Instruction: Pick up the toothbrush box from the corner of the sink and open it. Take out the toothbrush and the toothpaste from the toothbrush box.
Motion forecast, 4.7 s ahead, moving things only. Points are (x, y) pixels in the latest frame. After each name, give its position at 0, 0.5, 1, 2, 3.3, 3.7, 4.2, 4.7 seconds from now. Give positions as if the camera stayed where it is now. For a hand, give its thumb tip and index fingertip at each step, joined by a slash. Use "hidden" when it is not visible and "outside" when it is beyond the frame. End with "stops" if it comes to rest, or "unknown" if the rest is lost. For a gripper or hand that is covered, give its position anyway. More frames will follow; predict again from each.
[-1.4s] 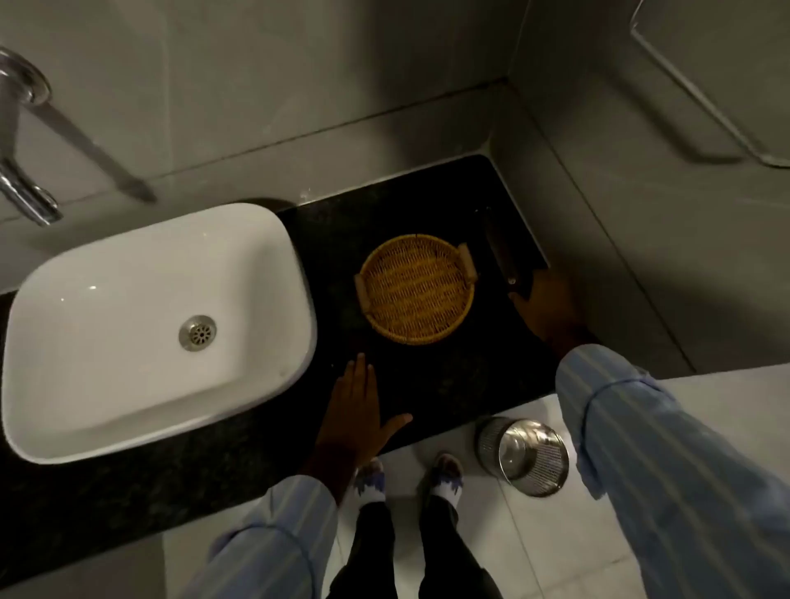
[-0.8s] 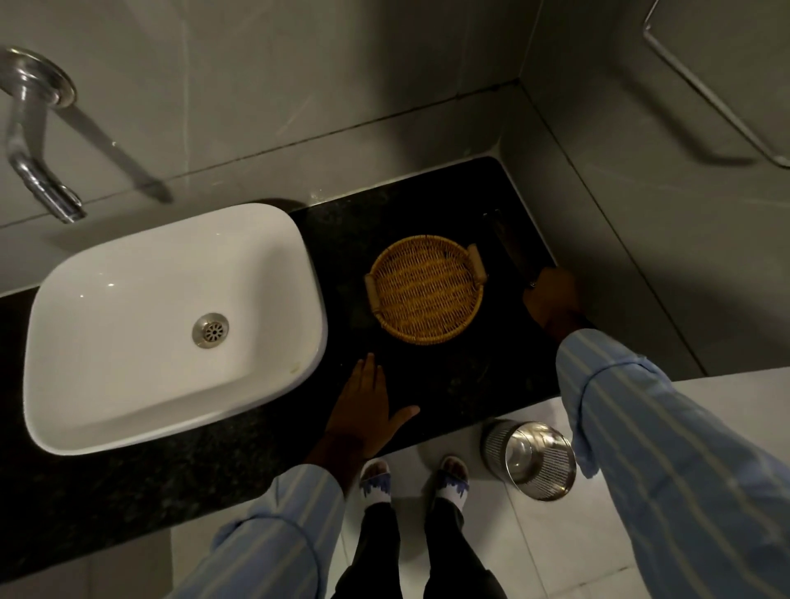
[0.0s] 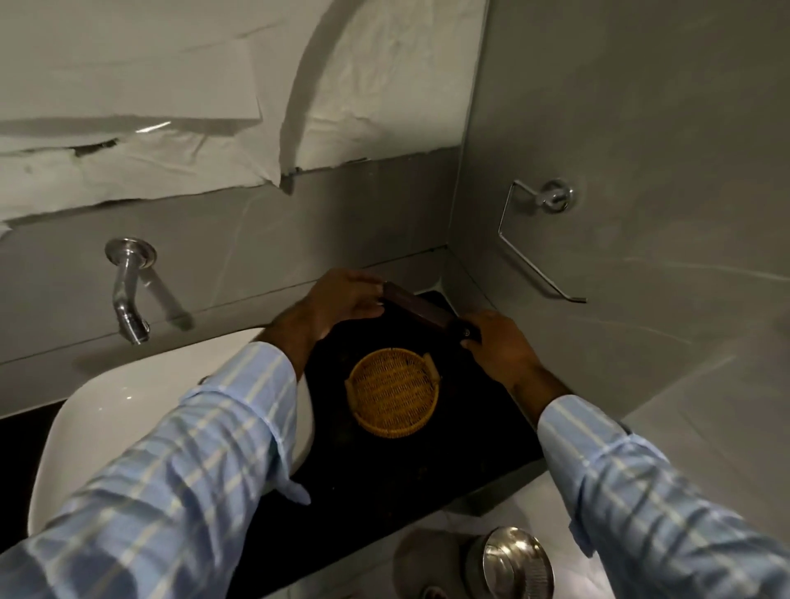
long dark brown toothbrush box: (422, 310) (423, 312) (420, 286) (448, 242) (461, 202) (459, 210) (501, 191) (492, 339)
white toothbrush: hidden hidden hidden hidden hidden (394, 290) (398, 268) (408, 356)
small red and blue toothpaste tube: hidden hidden hidden hidden (403, 273) (400, 272) (379, 273) (397, 352)
left hand: (382, 292)/(385, 287) (378, 301)/(383, 295) (391, 276)/(389, 274) (382, 276)/(391, 284) (402, 290)/(407, 280) (387, 273)/(398, 277) (359, 285)/(366, 286) (384, 363)/(387, 366)
right hand: (465, 342)/(463, 320) (475, 335)/(468, 313) (444, 310)/(458, 317) (434, 243)/(431, 246) (444, 206)/(451, 203) (444, 216)/(451, 213) (494, 195)/(493, 193) (495, 339)/(484, 347)

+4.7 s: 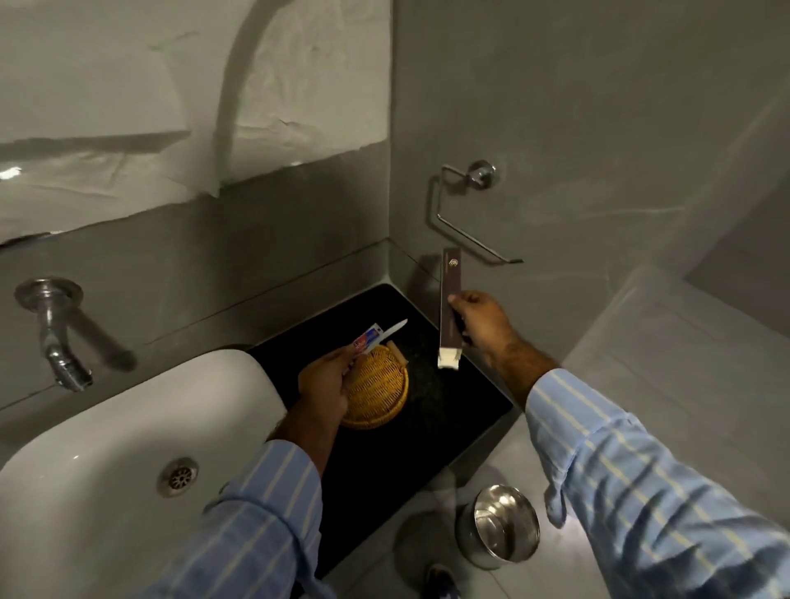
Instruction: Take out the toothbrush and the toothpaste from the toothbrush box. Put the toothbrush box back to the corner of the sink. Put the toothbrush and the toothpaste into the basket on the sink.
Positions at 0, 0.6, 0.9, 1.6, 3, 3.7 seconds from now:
long dark brown toothbrush box: (451, 306) (561, 497) (593, 546) (562, 512) hidden hidden
white toothbrush: (377, 341) (487, 451) (518, 479) (523, 471) (349, 357) (345, 375)
small red and blue toothpaste tube: (365, 340) (484, 444) (515, 472) (521, 464) (377, 341) (360, 356)
left hand: (355, 353)/(358, 355) (479, 457)/(474, 452) (507, 480)/(501, 477) (512, 469)/(507, 463) (338, 337)/(331, 331) (330, 352)/(327, 349)
right hand: (453, 307)/(445, 315) (563, 489)/(559, 498) (586, 534)/(582, 542) (573, 493)/(567, 495) (374, 340)/(375, 340) (362, 342)/(368, 344)

